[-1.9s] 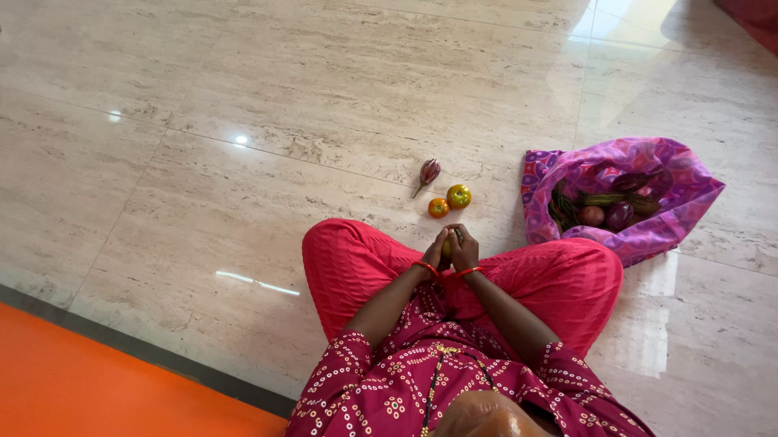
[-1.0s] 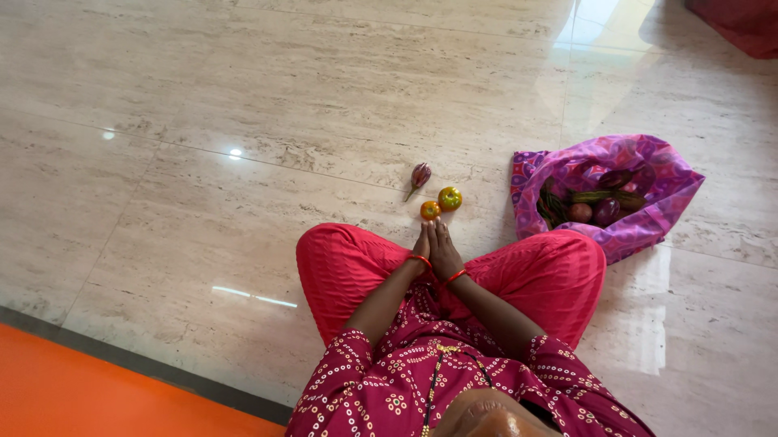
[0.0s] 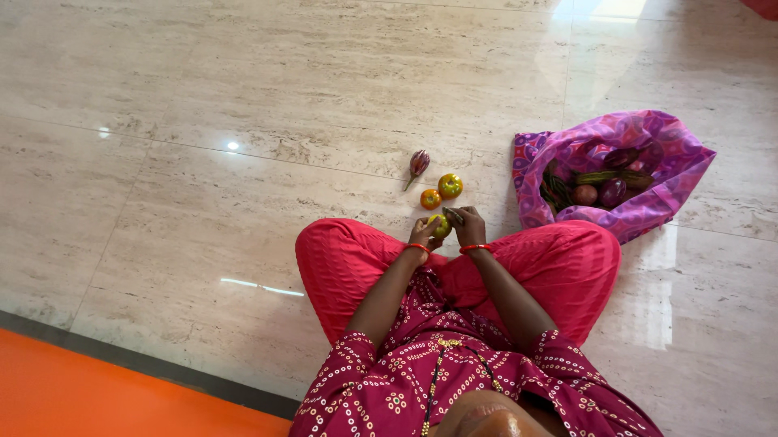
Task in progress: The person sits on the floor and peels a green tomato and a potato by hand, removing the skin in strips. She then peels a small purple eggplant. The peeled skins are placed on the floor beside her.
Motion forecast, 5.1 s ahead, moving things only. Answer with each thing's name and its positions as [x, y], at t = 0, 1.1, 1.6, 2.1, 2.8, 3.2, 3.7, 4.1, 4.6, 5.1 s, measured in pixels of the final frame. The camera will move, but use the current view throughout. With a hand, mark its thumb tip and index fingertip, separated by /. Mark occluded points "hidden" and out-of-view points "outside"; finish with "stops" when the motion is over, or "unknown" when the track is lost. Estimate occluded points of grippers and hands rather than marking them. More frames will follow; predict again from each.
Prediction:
yellow-green tomato: [439, 226] [423, 228] [420, 224] [423, 224] [421, 220] [423, 224] [434, 228] [432, 227] [431, 229] [441, 238]
small dark checked cloth: [452, 216] hidden [433, 226] hidden hidden hidden hidden hidden hidden hidden
left hand: [441, 214]/[435, 216] [415, 207]/[425, 209] [428, 215]/[416, 214] [430, 216]/[424, 214] [426, 214]/[416, 215] [427, 213]/[430, 216] [428, 216]/[430, 222] [422, 216]/[429, 217] [421, 221]/[435, 230] [434, 225]/[447, 238]
right hand: [450, 214]/[450, 208] [434, 234]/[425, 217] [438, 236]/[434, 223] [440, 236]/[432, 217] [436, 239]/[432, 213] [442, 233]/[430, 210] [443, 230]/[439, 212] [440, 228]/[437, 212] [437, 224]/[431, 213] [441, 214]/[436, 221]

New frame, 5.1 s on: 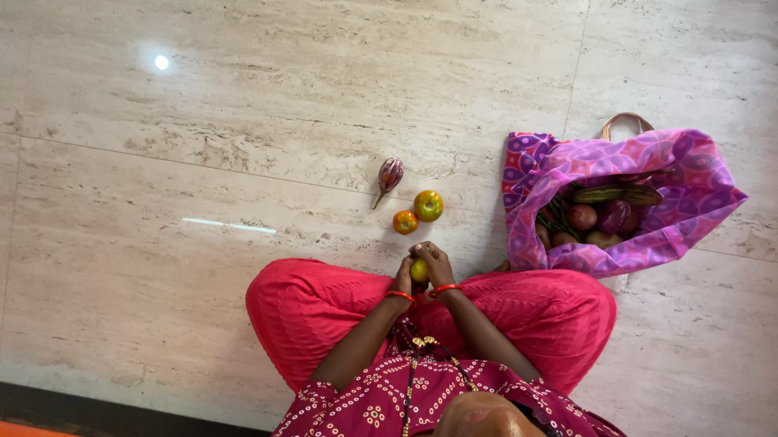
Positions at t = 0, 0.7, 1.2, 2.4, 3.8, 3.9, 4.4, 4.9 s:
yellow-green tomato: [419, 269] [417, 254] [413, 250] [406, 238] [413, 235] [412, 235] [395, 232] [398, 235]
left hand: [411, 251]/[425, 264] [425, 252]/[414, 243] [422, 245]/[410, 236] [415, 232]/[405, 227] [405, 229]/[404, 214] [407, 229]/[409, 214] [387, 214]/[396, 215] [388, 219]/[407, 223]
right hand: [419, 245]/[413, 251] [431, 238]/[423, 237] [418, 244]/[416, 236] [424, 249]/[416, 234] [424, 238]/[423, 217] [424, 241]/[420, 218] [417, 255]/[397, 239] [421, 248]/[408, 226]

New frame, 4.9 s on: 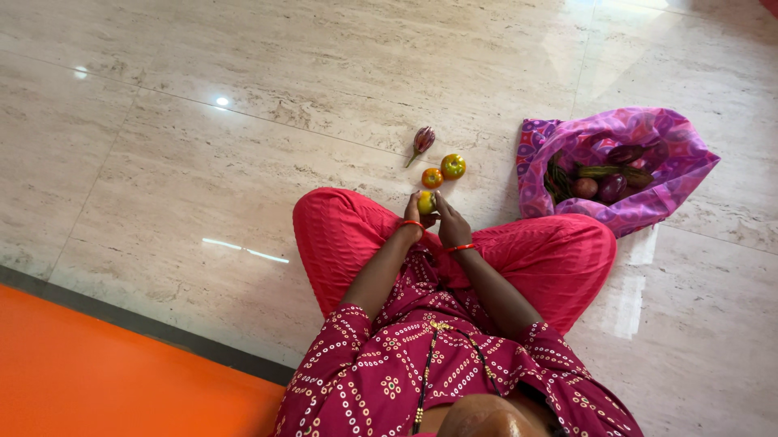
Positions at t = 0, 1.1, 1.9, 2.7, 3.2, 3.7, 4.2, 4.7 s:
yellow-green tomato: [425, 202] hidden [442, 212] [442, 216] [436, 214] [430, 211] [445, 216] [450, 225]
left hand: [419, 187]/[434, 195] [422, 188]/[431, 193] [432, 190]/[446, 201] [451, 210]/[440, 207] [425, 190]/[445, 203] [425, 190]/[444, 202] [438, 198]/[448, 231] [449, 220]/[454, 238]
right hand: [445, 216]/[437, 191] [430, 223]/[428, 200] [442, 203]/[444, 198] [452, 200]/[455, 199] [432, 213]/[432, 196] [427, 221]/[427, 194] [458, 197]/[443, 196] [458, 193]/[451, 207]

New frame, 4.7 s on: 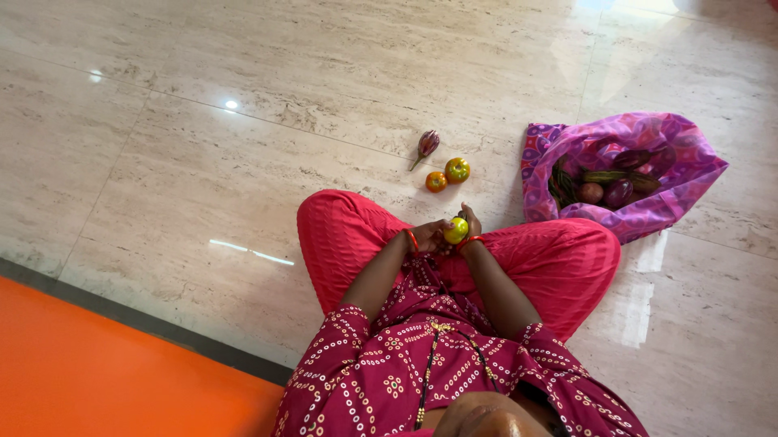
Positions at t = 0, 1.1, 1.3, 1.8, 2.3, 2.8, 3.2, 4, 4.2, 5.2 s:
yellow-green tomato: [456, 229] [430, 212] [428, 213] [430, 213] [432, 213] [428, 212] [439, 222] [430, 216] [431, 218] [446, 221]
left hand: [455, 224]/[460, 242] [424, 196]/[436, 199] [422, 194]/[436, 201] [431, 194]/[442, 203] [424, 198]/[431, 195] [416, 193]/[433, 200] [429, 194]/[450, 206] [429, 195]/[428, 198] [431, 197]/[425, 198] [439, 217]/[443, 209]
right hand: [464, 198]/[457, 211] [440, 215]/[438, 201] [431, 229]/[425, 216] [436, 219]/[433, 205] [445, 213]/[445, 208] [437, 222]/[432, 211] [444, 217]/[438, 207] [438, 219]/[435, 204] [439, 222]/[433, 208] [461, 212]/[456, 200]

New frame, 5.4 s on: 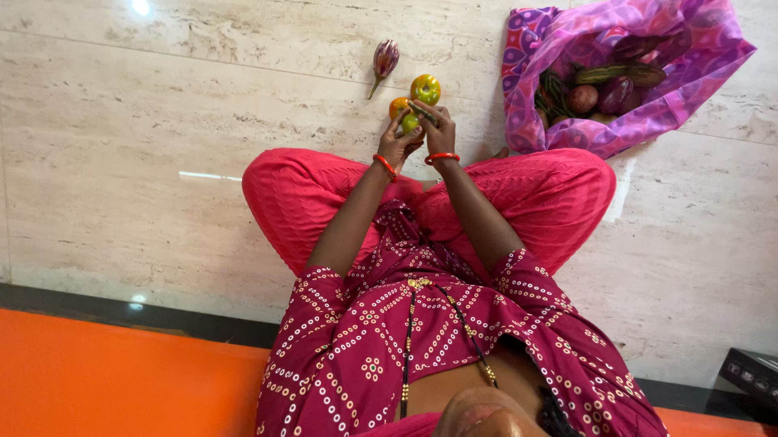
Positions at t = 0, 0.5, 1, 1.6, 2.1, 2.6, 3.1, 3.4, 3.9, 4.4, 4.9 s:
yellow-green tomato: [411, 123] [384, 111] [399, 107] [430, 116] [397, 126] [431, 112] [427, 112] [430, 111] [423, 111] [416, 106] [416, 106]
small dark checked cloth: [418, 119] [399, 125] [469, 104] [464, 117] [446, 125] [436, 131] [444, 102] [447, 106] [568, 13] [564, 17] [561, 21]
left hand: [416, 126]/[408, 107] [366, 105]/[388, 101] [411, 125]/[392, 95] [442, 127]/[417, 112] [402, 121]/[393, 103] [420, 125]/[418, 104] [419, 125]/[422, 101] [419, 124]/[424, 100] [420, 123]/[425, 104] [427, 134]/[424, 117] [431, 128]/[432, 119]
right hand: [421, 115]/[418, 98] [414, 131]/[405, 114] [471, 111]/[479, 92] [468, 121]/[468, 104] [455, 132]/[451, 104] [432, 105]/[430, 104] [438, 112]/[436, 101] [436, 119]/[440, 103] [554, 27]/[557, 25] [548, 35]/[564, 35] [538, 54]/[559, 40]

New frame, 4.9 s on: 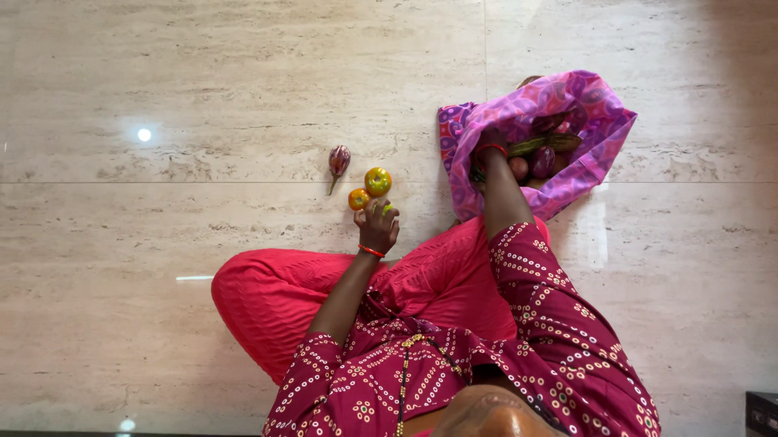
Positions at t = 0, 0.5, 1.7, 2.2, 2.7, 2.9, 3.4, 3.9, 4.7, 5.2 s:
small dark checked cloth: [479, 129] [478, 132] hidden hidden [357, 220] [357, 225] [357, 228] [361, 230] [385, 236] [361, 222]
small green chili: hidden hidden hidden hidden [351, 214] [352, 214] [351, 221] [356, 224] [376, 231] [357, 211]
left hand: [396, 223]/[395, 216] [394, 222]/[389, 213] [335, 213]/[349, 207] [333, 213]/[339, 212] [344, 213]/[342, 212] [348, 210]/[343, 212] [347, 212]/[342, 214] [348, 211]/[344, 210] [366, 217]/[367, 207] [361, 210]/[357, 203]
right hand: [474, 151]/[488, 138] [461, 140]/[490, 142] [356, 236]/[341, 223] [354, 240]/[342, 223] [367, 220]/[354, 211] [367, 225]/[352, 214] [364, 228]/[351, 221] [368, 228]/[364, 224] [374, 220]/[371, 225] [369, 221]/[361, 209]

